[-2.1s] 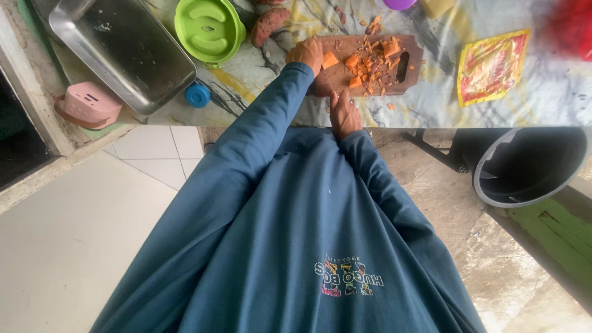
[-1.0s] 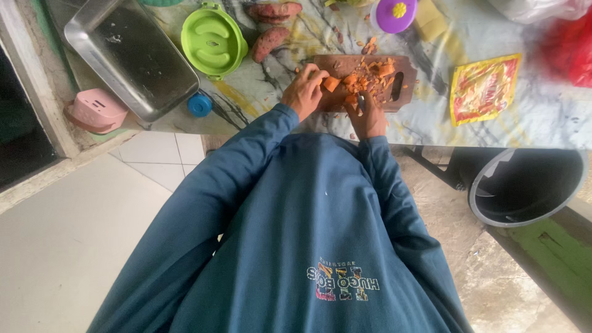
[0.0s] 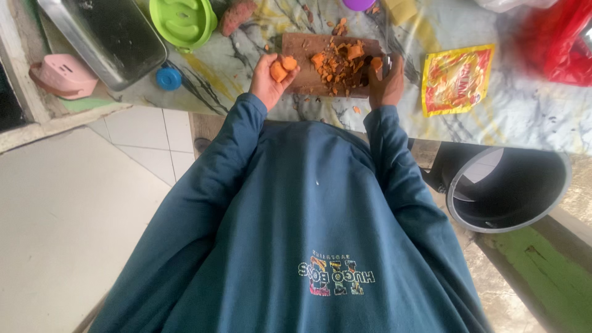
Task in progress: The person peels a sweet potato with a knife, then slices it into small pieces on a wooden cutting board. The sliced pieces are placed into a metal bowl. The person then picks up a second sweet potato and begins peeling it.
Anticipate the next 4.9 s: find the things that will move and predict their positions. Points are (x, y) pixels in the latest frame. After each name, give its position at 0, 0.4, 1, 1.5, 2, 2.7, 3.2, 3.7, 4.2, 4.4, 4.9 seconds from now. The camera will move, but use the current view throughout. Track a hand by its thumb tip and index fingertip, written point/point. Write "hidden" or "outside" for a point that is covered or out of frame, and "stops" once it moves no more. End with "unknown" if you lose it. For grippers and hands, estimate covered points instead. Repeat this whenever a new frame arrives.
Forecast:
large kitchen knife: (387, 42) (394, 48) (388, 60) stops
round metal bowl: hidden hidden hidden hidden hidden outside outside outside (534, 65) (426, 70) (325, 76)
handful of orange sweet potato chunks: (283, 68) (288, 81) (297, 63) (296, 72) (316, 77) (469, 61) (577, 66) (502, 81) (499, 89) (450, 78) (310, 85)
pair of orange sweet potato chunks: (355, 51) (355, 51) (355, 51) (357, 45) (376, 31) outside hidden hidden hidden hidden hidden
left hand: (272, 51)/(285, 55) (299, 67)/(301, 59) (306, 62)/(302, 58) (292, 57)/(299, 54) (323, 67)/(326, 51) (456, 48)/(455, 41) (542, 84)/(544, 73) (470, 76)/(468, 63) (450, 75)/(454, 74) (414, 63)/(423, 52) (278, 89)/(260, 64)
right hand: (371, 63)/(385, 55) (384, 83)/(395, 74) (354, 84)/(356, 59) (351, 46)/(346, 44) (346, 54)/(350, 46) outside outside outside (539, 110)/(527, 110) (454, 99)/(442, 97) (359, 98)/(354, 102)

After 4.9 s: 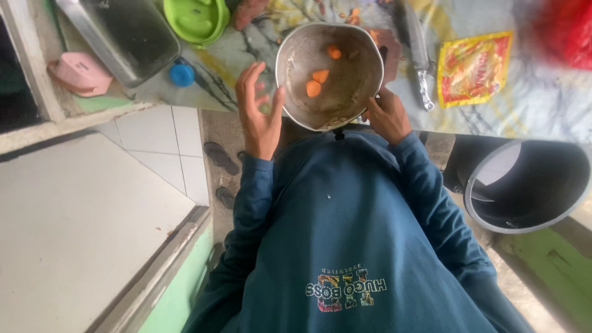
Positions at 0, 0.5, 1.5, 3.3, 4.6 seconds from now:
round metal bowl: (329, 76) (313, 84) (291, 77) (281, 77) (281, 77)
red-skinned sweet potato: (248, 11) (248, 11) (248, 11) (257, 6) (253, 100)
pair of orange sweet potato chunks: hidden (405, 61) (297, 84) stops
left hand: (279, 92)/(262, 70) (284, 117)/(275, 97) (274, 112)/(259, 97) (273, 11)/outside (255, 95)/(251, 91)
right hand: (367, 95)/(363, 99) (387, 49)/(392, 51) (568, 208)/(539, 202) (365, 108)/(360, 106) (423, 108)/(448, 85)

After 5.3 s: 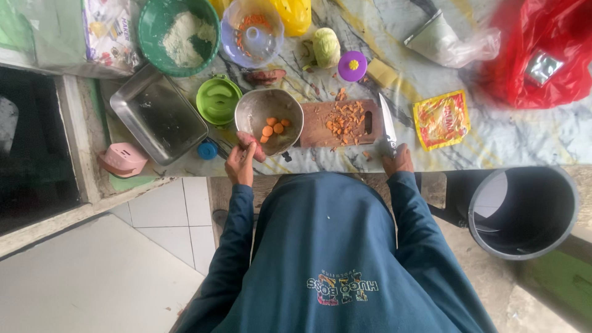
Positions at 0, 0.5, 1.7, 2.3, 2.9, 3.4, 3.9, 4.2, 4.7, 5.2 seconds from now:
large kitchen knife: (388, 128) (396, 116) (316, 121) (325, 113) (322, 121) (320, 115) (342, 106) (368, 84) (329, 122) (346, 153)
red-skinned sweet potato: (251, 146) (295, 127) (332, 124) (329, 123) (326, 140) (326, 134) (327, 136) (313, 144) (326, 141) (329, 148)
left hand: (254, 142)/(248, 137) (293, 125)/(298, 114) (319, 129)/(327, 117) (321, 132)/(329, 110) (324, 153)/(331, 117) (318, 150)/(328, 120) (327, 158)/(327, 166) (309, 141)/(315, 118) (319, 158)/(324, 128) (319, 161)/(334, 129)
right hand: (383, 150)/(398, 141) (398, 145)/(394, 146) (347, 167)/(361, 115) (349, 171)/(366, 113) (349, 181)/(351, 126) (337, 174)/(347, 123) (348, 167)/(355, 126) (378, 149)/(391, 115) (345, 179)/(357, 123) (355, 184)/(352, 129)

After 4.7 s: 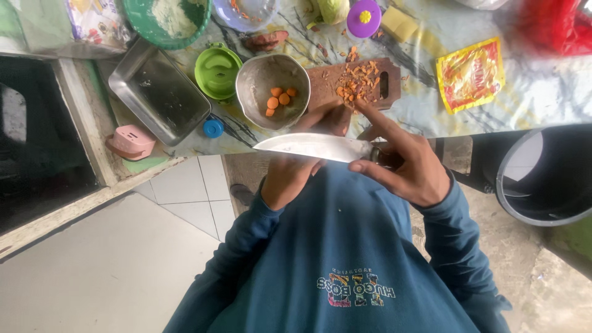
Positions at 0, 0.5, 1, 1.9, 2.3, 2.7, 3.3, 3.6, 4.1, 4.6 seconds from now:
large kitchen knife: (324, 148) (333, 159) (325, 143) (313, 133) (310, 130) (318, 107) (363, 75) (355, 80) (357, 103) (331, 133)
red-skinned sweet potato: (333, 125) (338, 137) (339, 119) (325, 115) (309, 143) (312, 129) (329, 113) (328, 114) (331, 128) (336, 114)
left hand: (325, 147)/(330, 112) (325, 154)/(340, 115) (332, 151)/(337, 145) (319, 150)/(326, 140) (316, 148)/(318, 153) (320, 133)/(318, 123) (322, 116)/(330, 91) (322, 114)/(328, 89) (327, 122)/(335, 106) (336, 134)/(339, 96)
right hand: (356, 171)/(367, 105) (367, 178)/(362, 116) (355, 161)/(359, 101) (344, 151)/(346, 101) (340, 149)/(344, 104) (333, 136)/(344, 97) (384, 110)/(403, 71) (376, 113)/(386, 87) (384, 131)/(392, 89) (366, 150)/(363, 94)

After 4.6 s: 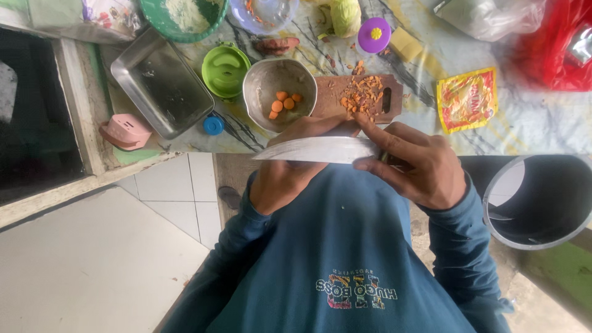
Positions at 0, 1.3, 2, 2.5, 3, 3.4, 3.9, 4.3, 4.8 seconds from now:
large kitchen knife: (328, 150) (324, 108) (359, 87) (314, 158) (316, 168) (319, 142) (323, 137) (357, 102) (392, 84)
red-skinned sweet potato: (335, 132) (306, 135) (304, 122) (326, 139) (324, 146) (315, 153) (310, 149) (331, 136) (323, 131)
left hand: (334, 152)/(340, 116) (321, 139)/(322, 118) (307, 132)/(307, 103) (317, 158)/(323, 133) (325, 161)/(334, 132) (331, 157)/(328, 132) (326, 154)/(328, 137) (341, 142)/(339, 114) (315, 134)/(327, 108)
right hand: (360, 169)/(362, 116) (350, 137)/(357, 104) (374, 128)/(393, 91) (349, 178)/(346, 116) (354, 182)/(348, 128) (343, 168)/(354, 120) (348, 165)/(354, 124) (362, 146)/(363, 112) (395, 124)/(384, 97)

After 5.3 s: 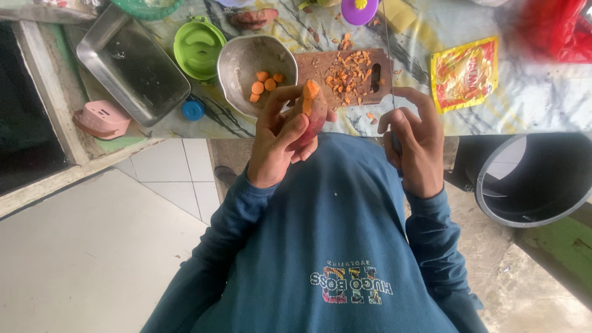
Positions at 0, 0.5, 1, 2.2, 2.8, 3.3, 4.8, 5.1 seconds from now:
large kitchen knife: (390, 79) (345, 93) (312, 152) (289, 143) (291, 140) (304, 136) (355, 106) (353, 104)
red-skinned sweet potato: (309, 115) (324, 132) (332, 123) (318, 123) (314, 124) (325, 118) (325, 127) (327, 128)
left hand: (302, 116)/(309, 90) (315, 125)/(330, 100) (318, 130)/(331, 103) (301, 155)/(304, 143) (303, 153)/(304, 136) (313, 147)/(317, 135) (321, 118)/(324, 106) (332, 127)/(331, 104)
right hand: (395, 113)/(397, 93) (373, 135)/(382, 105) (347, 175)/(357, 99) (316, 166)/(328, 107) (316, 168)/(329, 114) (333, 162)/(344, 110) (380, 141)/(400, 98) (378, 142)/(391, 102)

